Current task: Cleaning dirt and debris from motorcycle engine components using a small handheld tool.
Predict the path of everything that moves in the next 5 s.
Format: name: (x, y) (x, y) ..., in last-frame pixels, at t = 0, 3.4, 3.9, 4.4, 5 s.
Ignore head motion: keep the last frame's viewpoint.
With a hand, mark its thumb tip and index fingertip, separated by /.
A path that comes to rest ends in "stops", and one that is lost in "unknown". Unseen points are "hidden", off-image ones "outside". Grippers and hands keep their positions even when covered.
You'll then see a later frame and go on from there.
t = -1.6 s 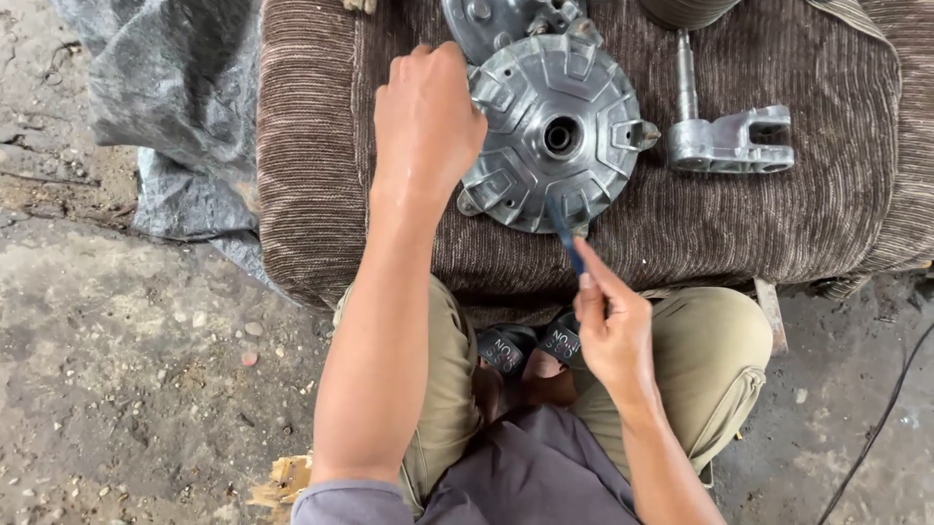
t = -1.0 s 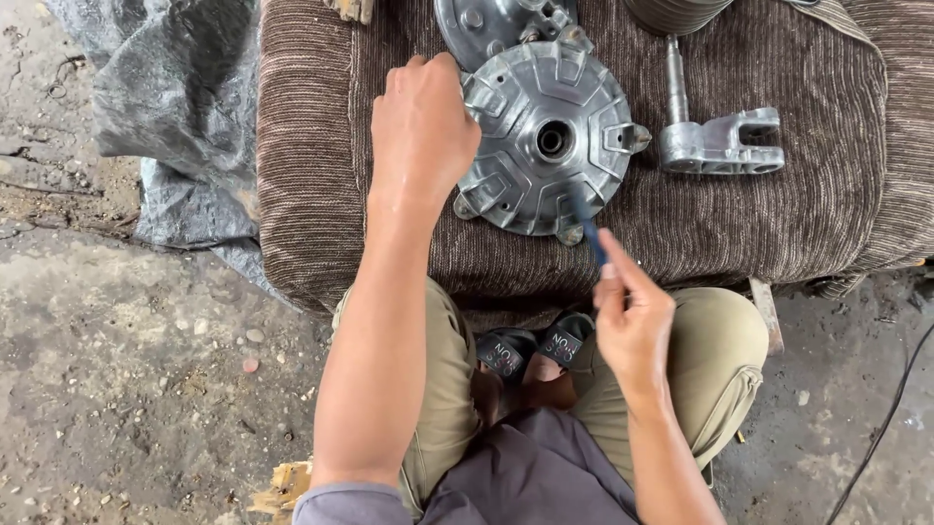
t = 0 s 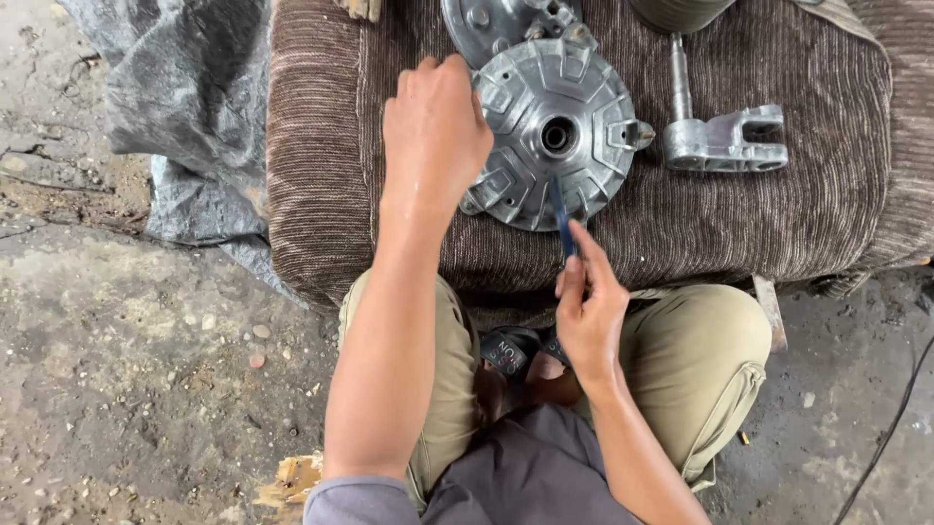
small blue brush: (565, 230) (502, 139) (498, 144) stops
left hand: (464, 106)/(461, 102) (492, 153)/(477, 187) (486, 160)/(469, 196) (483, 156)/(487, 186) (483, 163)/(468, 198)
right hand: (572, 259)/(574, 224) outside outside outside outside

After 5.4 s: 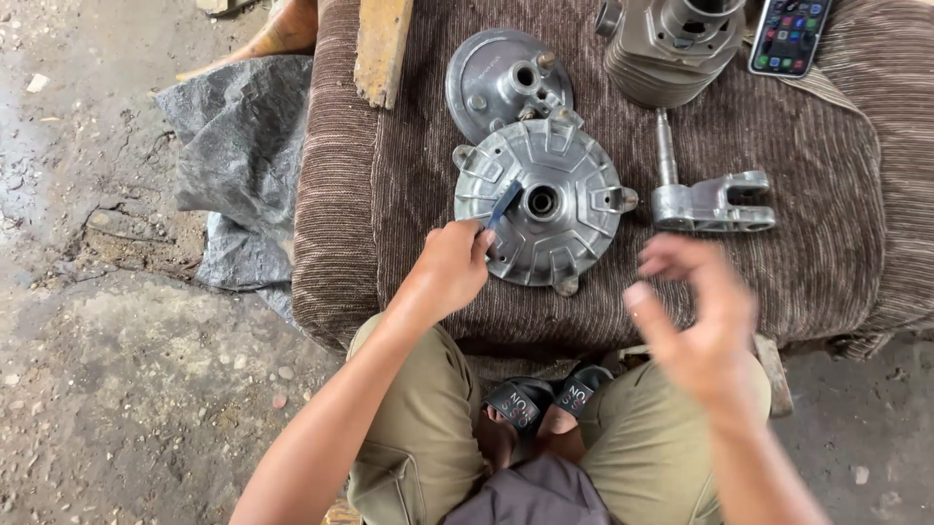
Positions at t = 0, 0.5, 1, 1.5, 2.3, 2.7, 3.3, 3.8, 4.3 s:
small blue brush: (493, 220) (687, 204) (594, 242) (607, 252) (600, 252) (588, 212) stops
left hand: (484, 232)/(479, 261) (682, 228)/(680, 221) (497, 124)/(485, 129) (493, 132)/(476, 126) (506, 160)/(476, 147) (514, 171)/(478, 146) (532, 203)/(473, 145) (527, 187)/(470, 140) (523, 178)/(471, 141)
right hand: (637, 286)/(649, 247) (648, 283)/(689, 229) (596, 274)/(601, 234) (608, 290)/(618, 248) (609, 300)/(605, 262) (596, 257)/(592, 221) (593, 263)/(590, 227) stops

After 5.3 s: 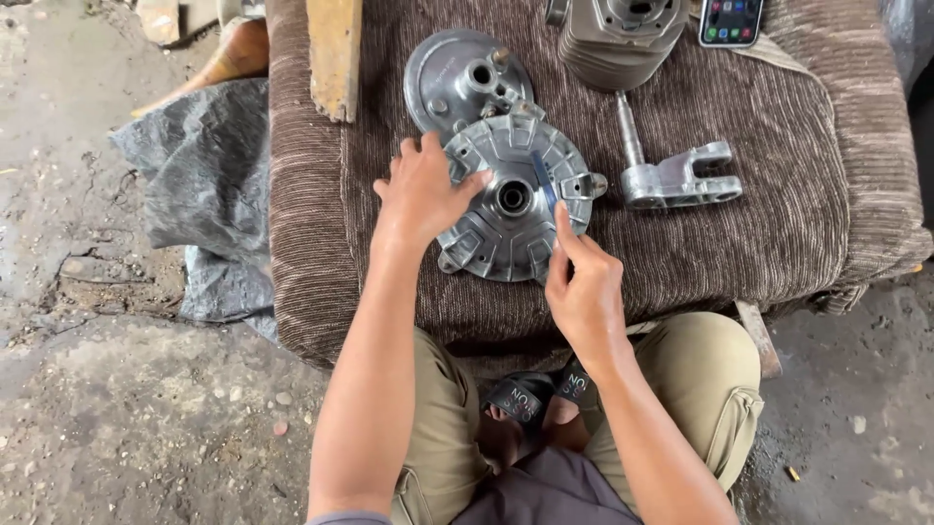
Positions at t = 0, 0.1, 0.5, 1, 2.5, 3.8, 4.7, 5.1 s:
small blue brush: (553, 203) (556, 218) (554, 209) (559, 246) (559, 236) (567, 244) (552, 202) (562, 268)
left hand: (487, 181)/(435, 146) (487, 183)/(436, 152) (491, 179)/(439, 154) (491, 177)/(439, 150) (492, 183)/(441, 152) (495, 182)/(448, 158) (496, 186)/(453, 154) (490, 191)/(438, 144)
right hand: (561, 248)/(555, 209) (564, 264)/(558, 225) (563, 256)/(559, 216) (574, 293)/(566, 256) (570, 285)/(564, 244) (582, 298)/(578, 247) (563, 248)/(554, 215) (577, 320)/(574, 277)

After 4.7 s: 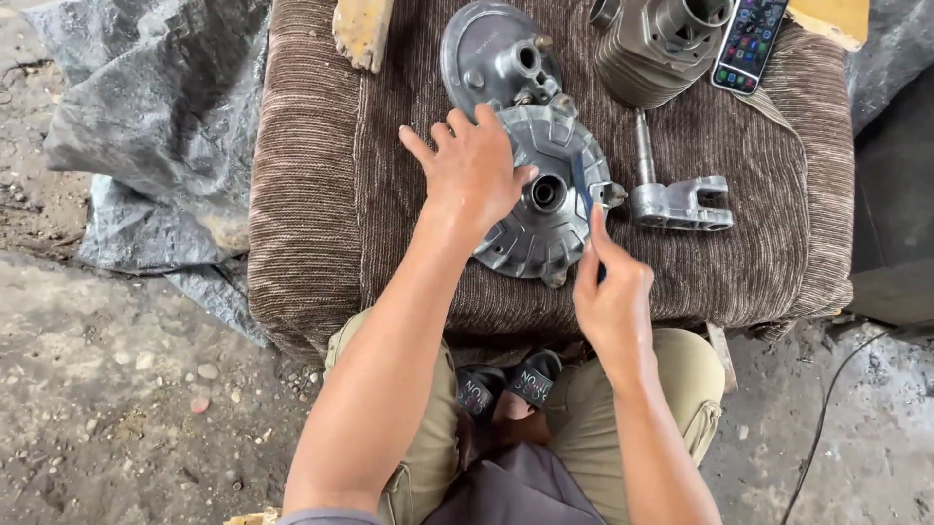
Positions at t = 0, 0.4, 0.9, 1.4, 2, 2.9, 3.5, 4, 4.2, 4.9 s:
small blue brush: (588, 203) (581, 269) (584, 229) (584, 222) (576, 260) (583, 229) (584, 254) (583, 240) (594, 277) (637, 198)
left hand: (524, 174)/(486, 132) (520, 179)/(475, 117) (529, 178)/(468, 113) (528, 173)/(472, 113) (531, 176)/(466, 113) (531, 173)/(454, 103) (527, 173)/(460, 110) (537, 176)/(475, 119) (534, 172)/(483, 131) (563, 165)/(524, 129)
right hand: (592, 250)/(587, 216) (588, 323)/(592, 280) (581, 284)/(599, 233) (579, 272)/(595, 228) (571, 310)/(590, 269) (576, 280)/(594, 235) (581, 306)/(598, 262) (585, 292)/(594, 246) (593, 319)/(603, 279) (662, 213)/(646, 211)

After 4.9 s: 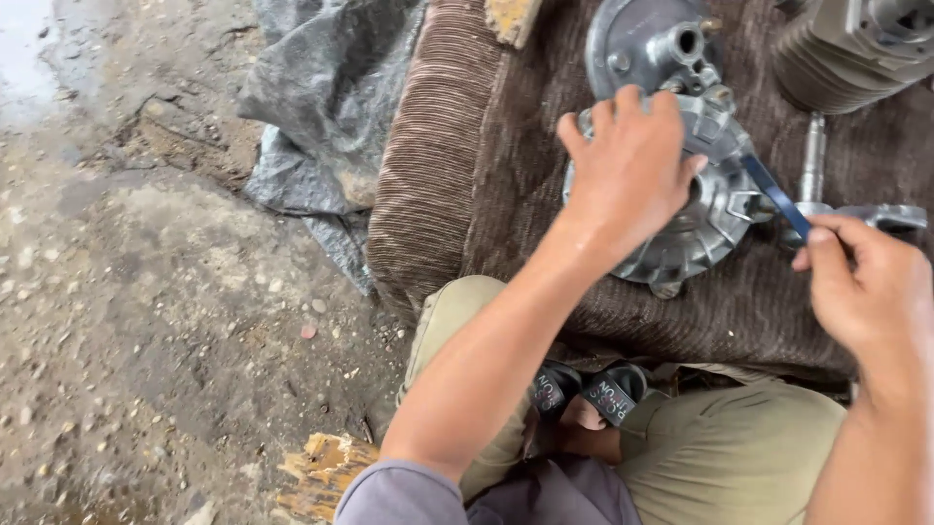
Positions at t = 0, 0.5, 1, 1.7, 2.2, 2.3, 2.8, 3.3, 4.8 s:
small blue brush: (791, 213) (760, 179) (750, 168) (752, 149) (736, 202) (741, 203) (745, 192) (745, 160) (616, 130)
left hand: (704, 161)/(666, 115) (658, 141)/(622, 101) (655, 151)/(630, 105) (652, 164)/(629, 109) (690, 181)/(706, 154) (684, 181)/(697, 159) (700, 172)/(712, 145) (679, 146)/(672, 93) (599, 142)/(600, 155)
right hand: (821, 235)/(799, 231) (794, 185)/(783, 182) (773, 177)/(766, 168) (770, 175)/(753, 199) (773, 210)/(728, 198) (800, 204)/(743, 202) (793, 221)/(768, 204) (766, 183)/(757, 160) (840, 187)/(837, 157)

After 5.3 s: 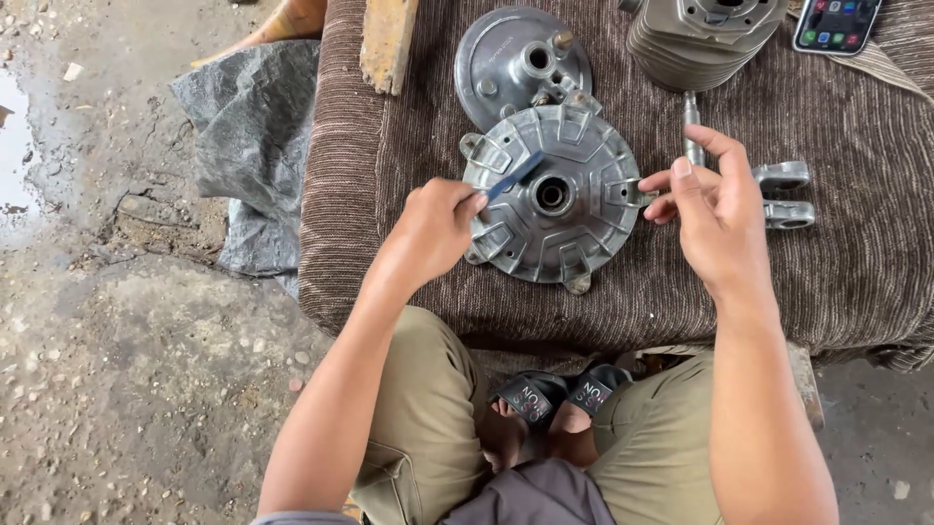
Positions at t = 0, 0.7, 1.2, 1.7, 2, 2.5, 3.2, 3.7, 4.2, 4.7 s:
small blue brush: (495, 191) (485, 211) (478, 228) (478, 265) (472, 240) (470, 230) (425, 229) (425, 251) (440, 258) (445, 246)
left hand: (477, 198)/(482, 234) (467, 219)/(473, 249) (456, 242)/(455, 267) (454, 265)/(438, 287) (445, 245)/(460, 259) (448, 244)/(449, 262) (406, 245)/(411, 257) (400, 257)/(401, 277) (414, 267)/(417, 285) (407, 245)/(406, 267)

